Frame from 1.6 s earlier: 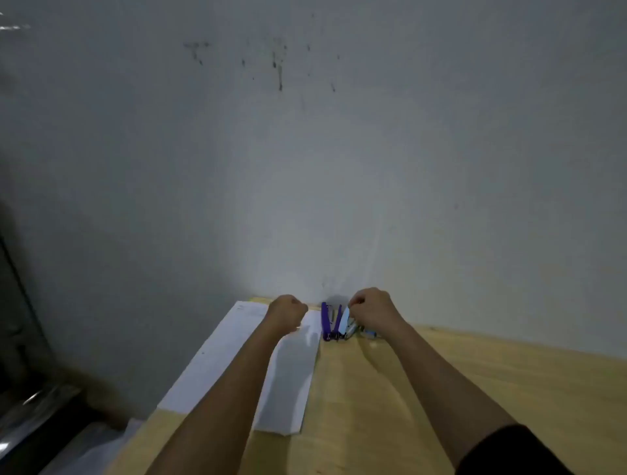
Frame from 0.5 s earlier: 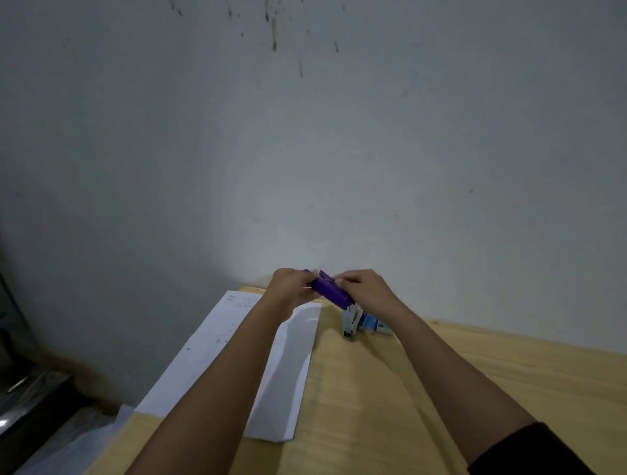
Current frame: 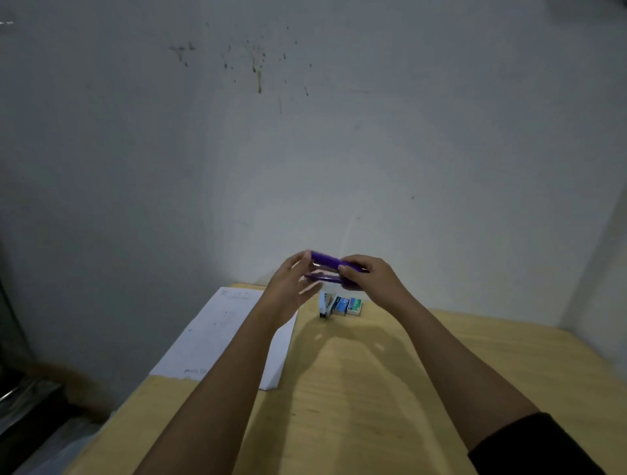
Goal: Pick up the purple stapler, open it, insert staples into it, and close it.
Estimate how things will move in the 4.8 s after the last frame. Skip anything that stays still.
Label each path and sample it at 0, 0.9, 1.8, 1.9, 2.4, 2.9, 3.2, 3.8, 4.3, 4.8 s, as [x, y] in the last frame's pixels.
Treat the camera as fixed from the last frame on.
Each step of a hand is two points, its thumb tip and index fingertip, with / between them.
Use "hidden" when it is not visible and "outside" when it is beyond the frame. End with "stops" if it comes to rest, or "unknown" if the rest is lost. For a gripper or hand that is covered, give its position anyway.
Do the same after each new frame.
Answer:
purple stapler: [333, 270] [402, 292] [390, 307] [384, 310] [337, 328] [350, 340] [393, 331] [352, 367] [380, 326] [379, 324]
left hand: [311, 255]/[314, 256] [360, 286]/[359, 283] [347, 290]/[355, 292] [349, 292]/[361, 294] [321, 293]/[337, 297] [372, 320]/[368, 339] [385, 331]/[378, 319] [384, 323]/[387, 347] [383, 329]/[370, 329] [384, 323]/[371, 329]
right hand: [339, 267]/[334, 266] [409, 277]/[396, 282] [401, 310]/[406, 305] [391, 313]/[402, 310] [386, 356]/[386, 337] [395, 315]/[376, 314] [402, 323]/[382, 312] [402, 327]/[393, 322] [402, 323]/[392, 320] [404, 341]/[393, 332]

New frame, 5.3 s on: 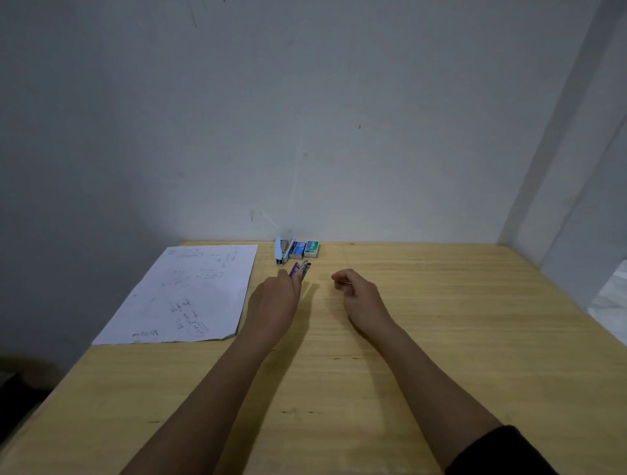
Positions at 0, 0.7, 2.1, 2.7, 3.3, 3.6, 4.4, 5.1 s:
purple stapler: [298, 270] [286, 274] [264, 313] stops
green and blue staple box: [312, 249] [308, 247] [367, 316] [360, 323] [360, 323] [351, 312] [347, 320] [333, 322]
left hand: [297, 267]/[286, 281] [281, 274]/[277, 280] [346, 320]/[342, 295] [342, 328]/[338, 315] [341, 330]/[340, 307] [343, 327]/[341, 306] [341, 328]/[338, 307] [337, 330]/[335, 306]
right hand: [350, 291]/[331, 280] [314, 258]/[310, 241] [375, 320]/[365, 309] [376, 327]/[367, 315] [371, 324]/[364, 311] [361, 309]/[351, 296] [349, 309]/[343, 313] [340, 315]/[344, 307]

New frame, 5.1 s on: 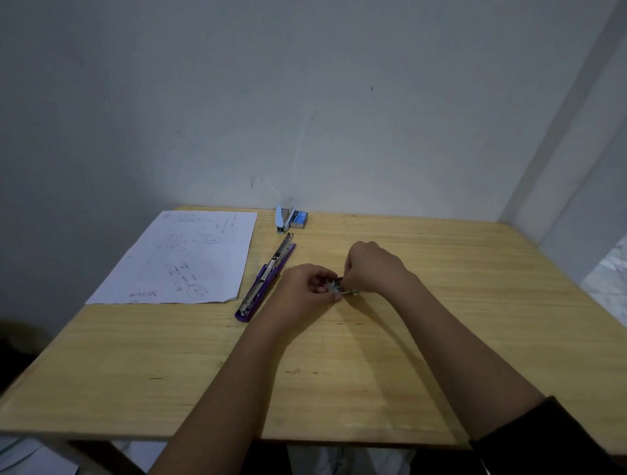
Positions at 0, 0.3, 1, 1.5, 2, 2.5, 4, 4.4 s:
purple stapler: [265, 278] [265, 278] [265, 278] [265, 278] [265, 278] [265, 278] [317, 261] [325, 261]
green and blue staple box: [339, 288] [333, 287] [360, 278] [361, 279] [362, 281] [360, 279] hidden [400, 261]
small strip of staples: hidden hidden hidden hidden hidden hidden [378, 255] [365, 258]
left hand: [341, 297]/[338, 274] [340, 293]/[335, 272] [338, 278]/[335, 260] [338, 280]/[339, 273] [339, 282]/[340, 271] [334, 272]/[333, 254] [317, 267]/[325, 256] [323, 267]/[331, 253]
right hand: [343, 283]/[347, 276] [338, 287]/[345, 287] [386, 262]/[382, 249] [361, 281]/[357, 262] [360, 283]/[356, 264] [355, 282]/[352, 263] [379, 254]/[375, 250] [364, 259]/[361, 251]

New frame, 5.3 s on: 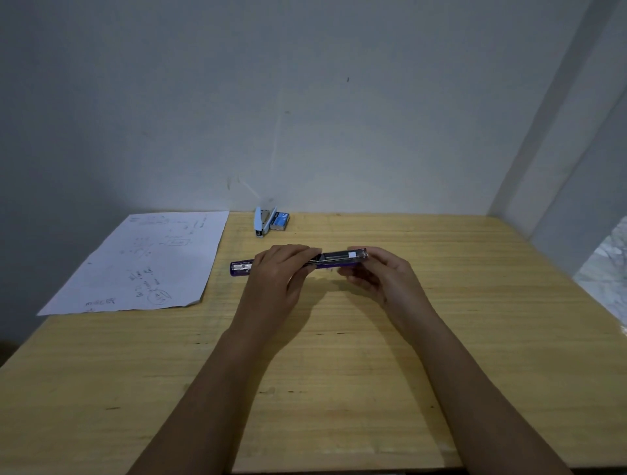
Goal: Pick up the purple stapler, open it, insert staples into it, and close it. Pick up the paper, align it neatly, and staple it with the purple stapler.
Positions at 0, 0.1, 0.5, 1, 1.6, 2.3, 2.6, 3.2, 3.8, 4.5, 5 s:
purple stapler: [309, 261] [311, 261] [346, 254] [340, 251] [324, 258] [310, 249] [313, 257] [316, 237] [193, 228] [265, 178] [363, 161]
white paper with handwriting: [147, 261] [147, 261] [147, 261] [147, 261] [147, 261] [147, 261] [147, 261] [147, 261] [155, 262] [183, 212] [261, 196]
left hand: [310, 264]/[316, 246] [313, 266]/[319, 247] [303, 256]/[288, 228] [296, 245]/[298, 232] [314, 255]/[309, 236] [300, 239]/[293, 226] [307, 243]/[301, 233] [214, 214]/[225, 214] [123, 257]/[93, 258] [93, 197]/[97, 203] [204, 203]/[191, 163]
right hand: [362, 256]/[347, 253] [360, 258]/[348, 256] [397, 255]/[391, 253] [390, 256]/[384, 254] [365, 245]/[355, 238] [324, 273]/[325, 234] [317, 286]/[325, 241] [301, 258]/[305, 245] [187, 253]/[210, 240] [240, 205]/[255, 195] [322, 178]/[336, 175]

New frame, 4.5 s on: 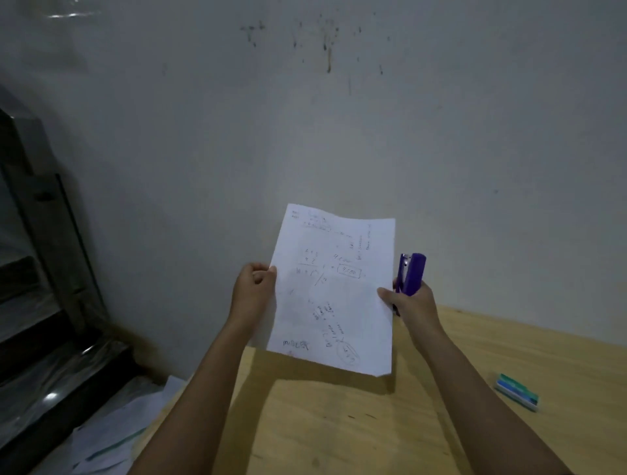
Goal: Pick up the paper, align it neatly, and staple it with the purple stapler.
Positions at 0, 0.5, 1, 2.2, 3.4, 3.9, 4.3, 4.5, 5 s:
purple stapler: [409, 276] [518, 285] [495, 297] [559, 284] [602, 308] [591, 315] [585, 308] [574, 294] [579, 286]
white paper with handwriting: [331, 289] [407, 294] [426, 326] [448, 334] [458, 326] [453, 332] [451, 339] [456, 340] [451, 345]
left hand: [272, 266]/[273, 270] [355, 289]/[351, 254] [402, 292]/[398, 278] [418, 313]/[423, 292] [394, 290]/[393, 290] [386, 282]/[391, 289] [375, 288]/[376, 285] [416, 286]/[402, 264] [432, 291]/[429, 288]
right hand: [377, 291]/[390, 284] [469, 288]/[484, 287] [452, 326]/[470, 278] [501, 278]/[522, 280] [531, 297]/[562, 304] [522, 306]/[553, 310] [514, 306]/[543, 310] [505, 300]/[535, 299] [511, 290]/[534, 289]

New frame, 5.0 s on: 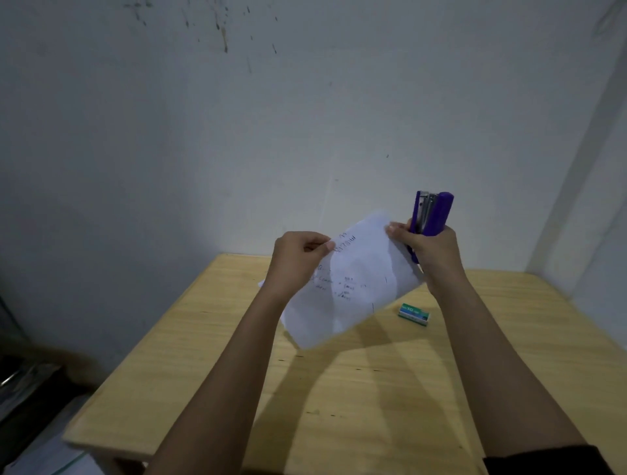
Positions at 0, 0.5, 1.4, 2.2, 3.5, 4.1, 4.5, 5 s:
purple stapler: [430, 217] [403, 245] [400, 251] [371, 254] [403, 265] [411, 270] [428, 266] [440, 286]
white paper with handwriting: [348, 280] [336, 260] [338, 265] [354, 333] [338, 323] [328, 322] [334, 307] [340, 265]
left hand: [332, 241]/[331, 239] [300, 239]/[296, 236] [302, 255]/[297, 254] [334, 246]/[337, 247] [305, 257]/[304, 261] [291, 252]/[282, 279] [281, 252]/[282, 273] [344, 290]/[344, 274]
right hand: [388, 229]/[402, 226] [360, 259]/[378, 257] [368, 258]/[377, 260] [352, 279]/[369, 280] [380, 289]/[386, 290] [385, 295]/[390, 294] [396, 281]/[400, 275] [405, 282]/[412, 280]

